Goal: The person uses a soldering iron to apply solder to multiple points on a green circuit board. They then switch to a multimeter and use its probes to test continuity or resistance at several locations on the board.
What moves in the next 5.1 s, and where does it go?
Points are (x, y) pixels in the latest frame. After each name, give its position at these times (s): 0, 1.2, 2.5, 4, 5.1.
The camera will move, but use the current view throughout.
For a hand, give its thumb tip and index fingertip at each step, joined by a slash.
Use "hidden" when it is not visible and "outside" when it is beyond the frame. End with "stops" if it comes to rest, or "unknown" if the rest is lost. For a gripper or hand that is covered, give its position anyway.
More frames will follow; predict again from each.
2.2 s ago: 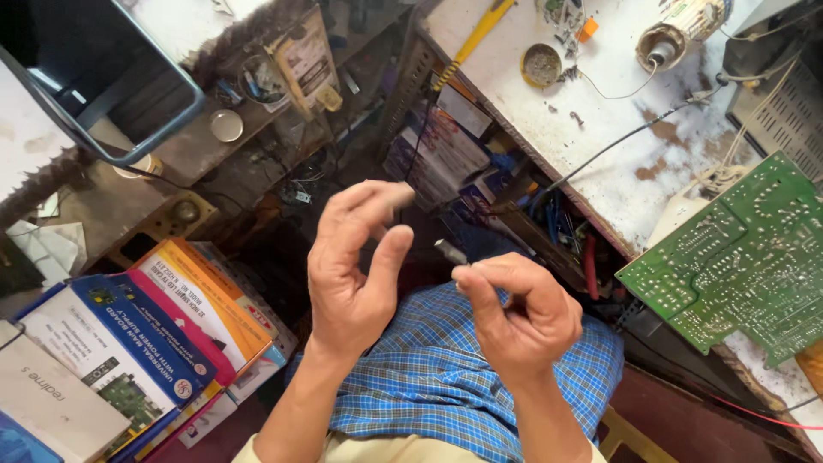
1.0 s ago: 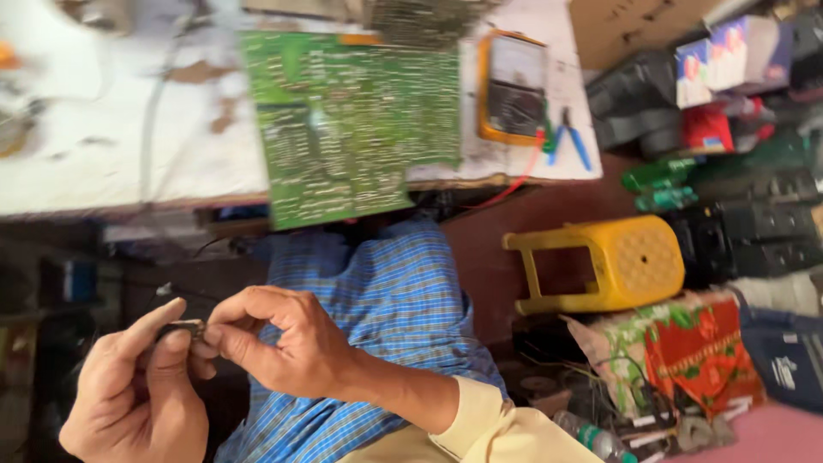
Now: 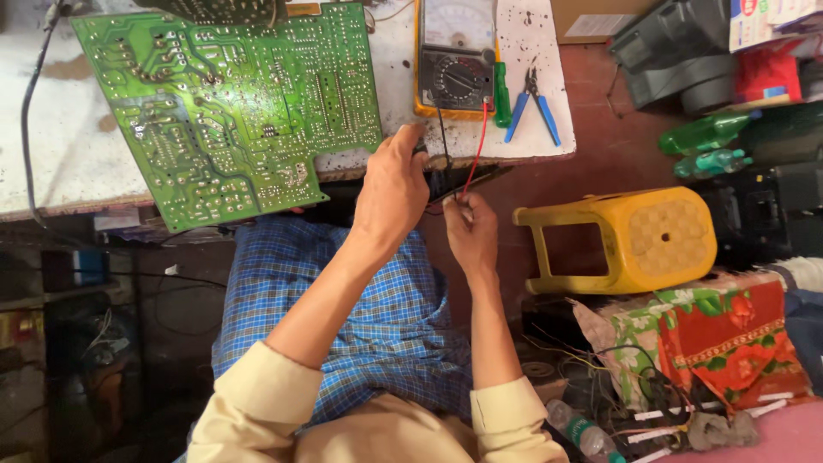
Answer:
red multimeter probe: hidden hidden (585, 220) (485, 152) (479, 162)
black multimeter probe: hidden hidden (375, 219) (386, 191) (391, 183)
left hand: (420, 153)/(417, 125) (412, 260)/(415, 244) (379, 210)/(387, 184) (386, 193)/(393, 176) (398, 178)/(400, 169)
right hand: (448, 199)/(449, 202) (463, 271)/(466, 277) (604, 233)/(578, 203) (489, 156)/(489, 137) (473, 155)/(467, 142)

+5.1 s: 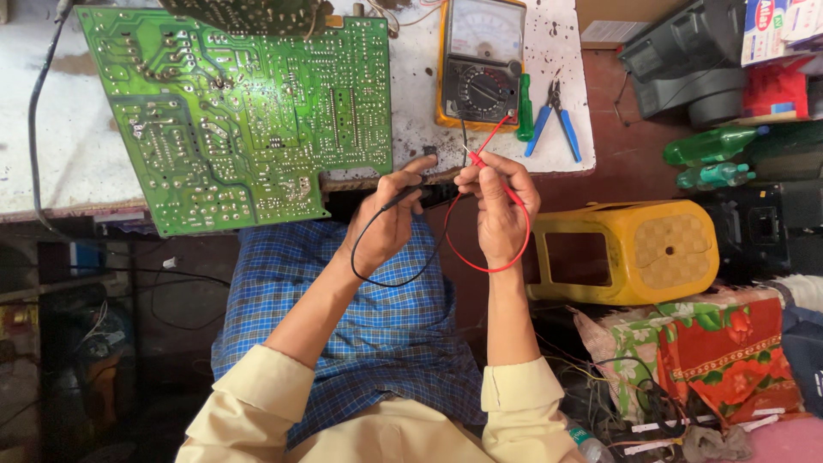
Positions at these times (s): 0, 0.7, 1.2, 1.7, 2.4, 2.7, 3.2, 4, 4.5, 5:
red multimeter probe: (494, 177) (487, 185) (471, 189) (471, 188) (471, 187) (472, 187) (458, 197) stops
right hand: (488, 171)/(483, 156) (478, 174)/(473, 167) (459, 179)/(455, 179) (457, 176)/(454, 178) (459, 174)/(459, 180) (461, 175)/(458, 178) (446, 187)/(443, 183) (444, 185)/(441, 183) (440, 185)/(437, 183) unknown

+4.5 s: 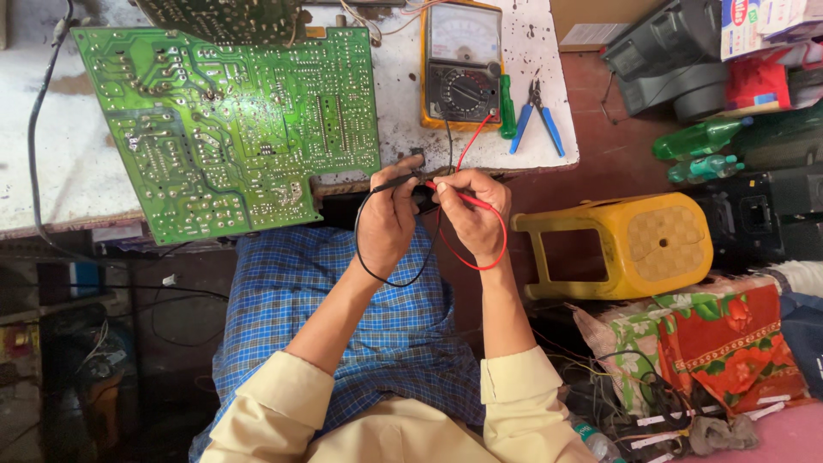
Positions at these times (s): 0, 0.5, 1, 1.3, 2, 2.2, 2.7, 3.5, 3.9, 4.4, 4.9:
left hand: (410, 182)/(409, 170) (411, 181)/(407, 167) (399, 182)/(391, 164) (400, 182)/(395, 164) (397, 181)/(391, 164) (396, 183)/(394, 167) (397, 184)/(397, 170) (404, 179)/(405, 166) stops

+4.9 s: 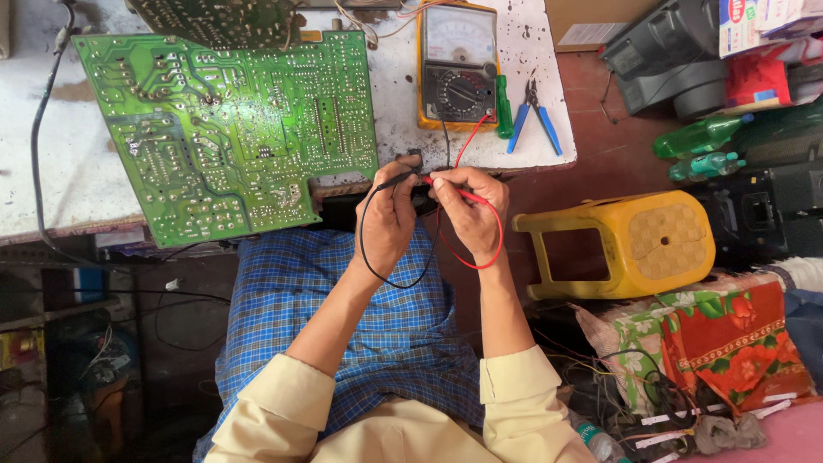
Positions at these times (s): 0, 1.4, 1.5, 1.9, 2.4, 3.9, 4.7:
small black transistor: (414, 153) (414, 153) (414, 153) (414, 153) (414, 153) (237, 295) (126, 268)
red multimeter probe: (454, 190) (503, 227) (502, 238) (509, 239) hidden hidden hidden
black multimeter probe: (395, 180) (473, 248) (483, 249) (488, 236) hidden hidden hidden
left hand: (408, 178)/(409, 168) (457, 248)/(467, 228) (464, 255)/(475, 235) (436, 266)/(428, 254) (256, 290)/(254, 277) (236, 308)/(232, 287) (105, 267)/(119, 260)
right hand: (440, 180)/(435, 176) (485, 242)/(492, 224) (485, 253)/(492, 231) (495, 245)/(497, 230) (459, 194)/(464, 188) (272, 283)/(261, 275) (304, 247)/(304, 243)

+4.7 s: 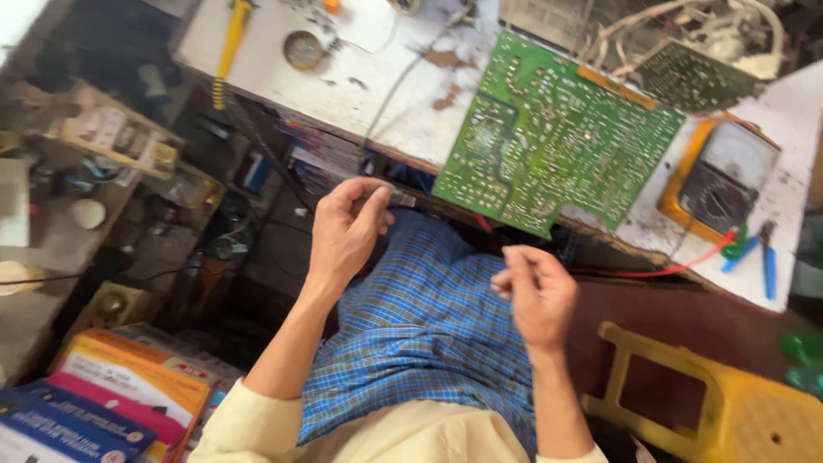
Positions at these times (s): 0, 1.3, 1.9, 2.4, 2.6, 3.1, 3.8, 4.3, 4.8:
small black transistor: (403, 199) (321, 104) stops
red multimeter probe: hidden hidden hidden (575, 393) (515, 393) (476, 338) (622, 339) (624, 280) (521, 241)
black multimeter probe: hidden hidden hidden (575, 367) (493, 364) (478, 330) (370, 240) (418, 219) (408, 216)
left hand: (385, 190)/(390, 190) (428, 272)/(426, 266) (454, 298)/(454, 291) (477, 339)/(487, 298) (482, 371)/(495, 331) (439, 354)/(462, 310) (384, 245)/(394, 219) (417, 220)/(429, 199) (420, 215)/(420, 203)
right hand: (513, 256)/(509, 252) (584, 280)/(579, 290) (559, 355)/(561, 362) (604, 389)/(587, 379) (567, 377)/(542, 369) (520, 333)/(491, 316) (625, 363)/(620, 342) (674, 307)/(653, 306) (509, 234)/(523, 224)

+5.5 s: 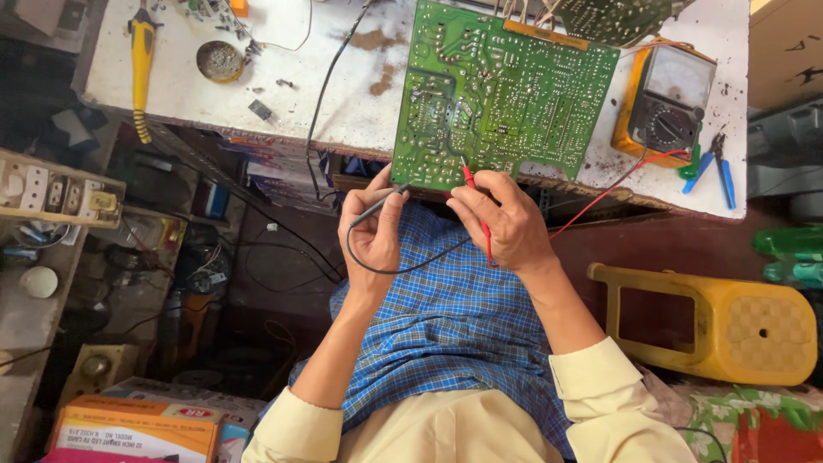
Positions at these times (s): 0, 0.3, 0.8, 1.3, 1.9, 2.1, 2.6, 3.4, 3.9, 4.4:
red multimeter probe: (473, 190) (489, 188) (478, 195) (467, 195) (456, 187) (459, 189) (457, 192) (453, 190) (455, 187) (457, 194)
black multimeter probe: (385, 201) (402, 211) (385, 196) (393, 198) (391, 199) (388, 200) (390, 198) (389, 196) stops
left hand: (395, 197)/(394, 196) (413, 208)/(410, 207) (400, 188)/(395, 186) (410, 190)/(405, 180) (411, 190)/(406, 179) (409, 190)/(407, 181) (406, 188)/(402, 188) (405, 188)/(399, 184) (407, 188)/(403, 179) (405, 183)/(401, 173)
right hand: (453, 205)/(458, 189) (470, 201)/(475, 189) (471, 189)/(469, 173) (457, 189)/(462, 188) (445, 183)/(455, 180) (445, 184)/(451, 182) stops

